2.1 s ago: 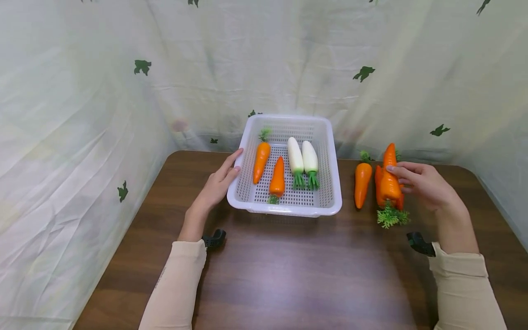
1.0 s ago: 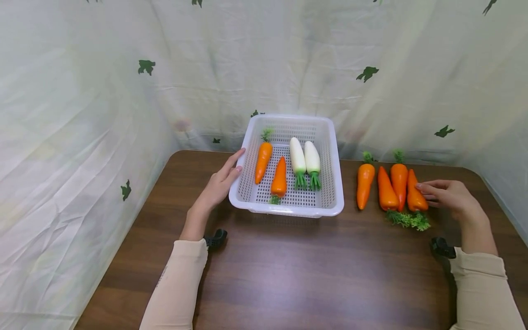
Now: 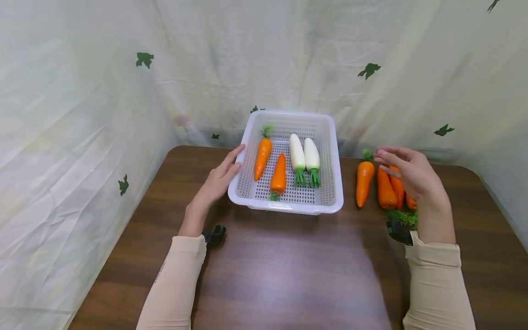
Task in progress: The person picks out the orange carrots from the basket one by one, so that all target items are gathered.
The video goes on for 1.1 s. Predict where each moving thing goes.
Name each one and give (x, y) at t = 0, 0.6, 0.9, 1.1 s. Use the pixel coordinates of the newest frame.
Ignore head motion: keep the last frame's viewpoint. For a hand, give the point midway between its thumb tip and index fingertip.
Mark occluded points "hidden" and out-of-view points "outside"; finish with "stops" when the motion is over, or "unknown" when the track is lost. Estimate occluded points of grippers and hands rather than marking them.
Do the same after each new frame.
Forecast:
right hand: (371, 152) (327, 137) (308, 127) unknown

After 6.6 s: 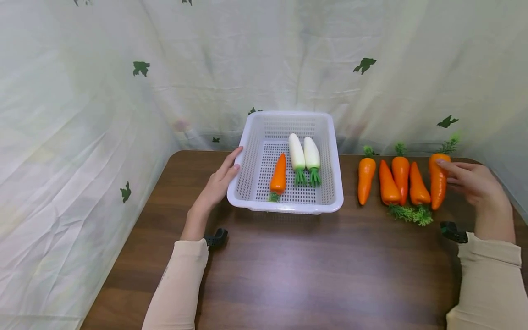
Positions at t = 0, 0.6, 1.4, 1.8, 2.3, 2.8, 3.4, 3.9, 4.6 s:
orange toy carrot: (439, 178) (428, 181) (418, 180) (420, 179) (419, 179) (422, 179) (418, 179) stops
right hand: (432, 163) (422, 167) (416, 168) (419, 166) (419, 171) (420, 170) (418, 170) (419, 155) (394, 142)

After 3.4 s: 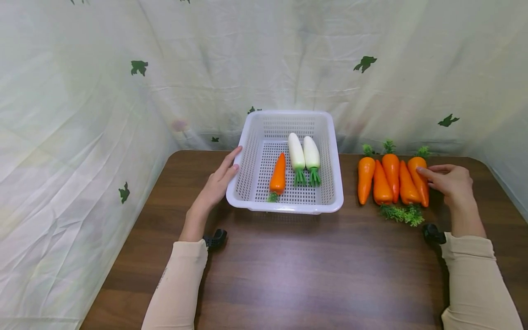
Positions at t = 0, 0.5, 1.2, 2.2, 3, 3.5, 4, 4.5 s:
orange toy carrot: (278, 176) (278, 176) (278, 176) (278, 176) (278, 176) (278, 176) (263, 175) (255, 171)
right hand: (418, 169) (420, 154) (395, 141) (324, 115) (282, 140) (274, 144) (260, 150) (249, 157)

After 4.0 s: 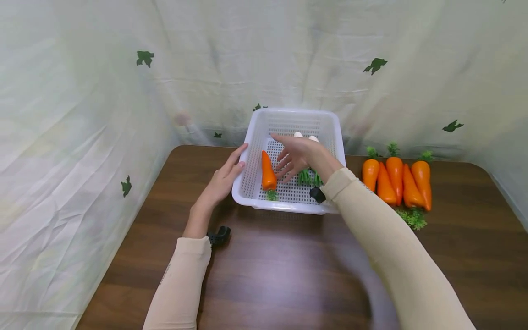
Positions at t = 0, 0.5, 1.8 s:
orange toy carrot: (268, 173) (260, 169) (278, 141)
right hand: (266, 149) (255, 155) (265, 142)

